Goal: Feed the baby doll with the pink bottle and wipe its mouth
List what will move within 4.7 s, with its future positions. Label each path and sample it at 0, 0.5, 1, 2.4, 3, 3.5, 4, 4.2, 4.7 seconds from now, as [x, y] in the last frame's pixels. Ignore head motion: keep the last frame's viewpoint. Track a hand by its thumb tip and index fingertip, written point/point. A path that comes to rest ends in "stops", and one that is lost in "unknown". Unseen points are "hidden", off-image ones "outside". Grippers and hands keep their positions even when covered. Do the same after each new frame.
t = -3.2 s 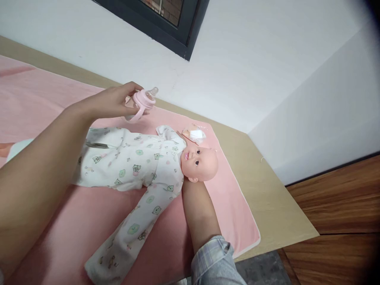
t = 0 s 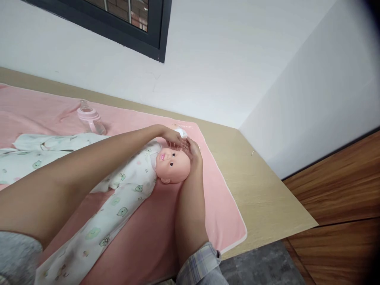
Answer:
folded white tissue: [180, 132] [178, 134] [177, 134] [157, 135] [155, 160] [155, 159] [157, 153] [159, 152] [160, 151]
left hand: [182, 148]/[180, 150] [165, 135]/[173, 136] [165, 134]/[173, 136] [163, 133]/[161, 130] [157, 159]/[157, 162] [154, 158]/[156, 159] [157, 153]/[159, 154] [158, 152]/[160, 153] [161, 149]/[164, 151]

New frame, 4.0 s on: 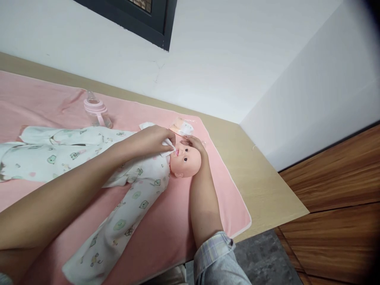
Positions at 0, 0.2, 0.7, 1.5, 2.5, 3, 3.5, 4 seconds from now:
left hand: [172, 148]/[172, 149] [172, 147]/[173, 148] [175, 144]/[176, 145] [178, 150]/[181, 151] [173, 152]/[174, 155] [171, 152]/[173, 154] [171, 147]/[172, 149] [174, 144]/[175, 145]

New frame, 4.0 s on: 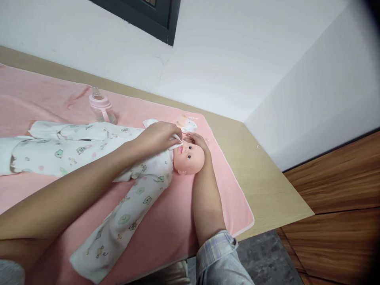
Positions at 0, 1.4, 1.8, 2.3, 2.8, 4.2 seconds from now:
folded white tissue: [176, 142] [178, 144] [176, 141] [167, 128] [169, 128] [193, 122]
left hand: [178, 141]/[179, 142] [183, 143]/[184, 143] [180, 138]/[181, 138] [168, 124]/[171, 120] [167, 125]/[172, 119] [164, 129]/[168, 124]
right hand: [186, 135]/[187, 136] [186, 135]/[186, 134] [187, 134]/[187, 134] [187, 124]/[186, 126] [173, 122]/[177, 123] [195, 130]/[196, 123]

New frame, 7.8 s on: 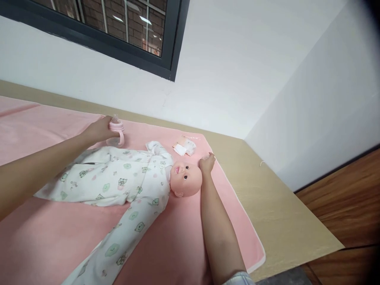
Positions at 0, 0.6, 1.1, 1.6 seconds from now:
pink baby bottle: [116, 131] [133, 133] [137, 142] [137, 141]
clear bottle cap: hidden [211, 155] [186, 128] [166, 134]
left hand: [123, 130]/[117, 124] [144, 141]/[145, 120] [153, 154]/[156, 131] [158, 155]/[156, 126]
right hand: [203, 161]/[209, 153] [202, 160]/[209, 154] [178, 131]/[187, 118] [146, 149]/[167, 118]

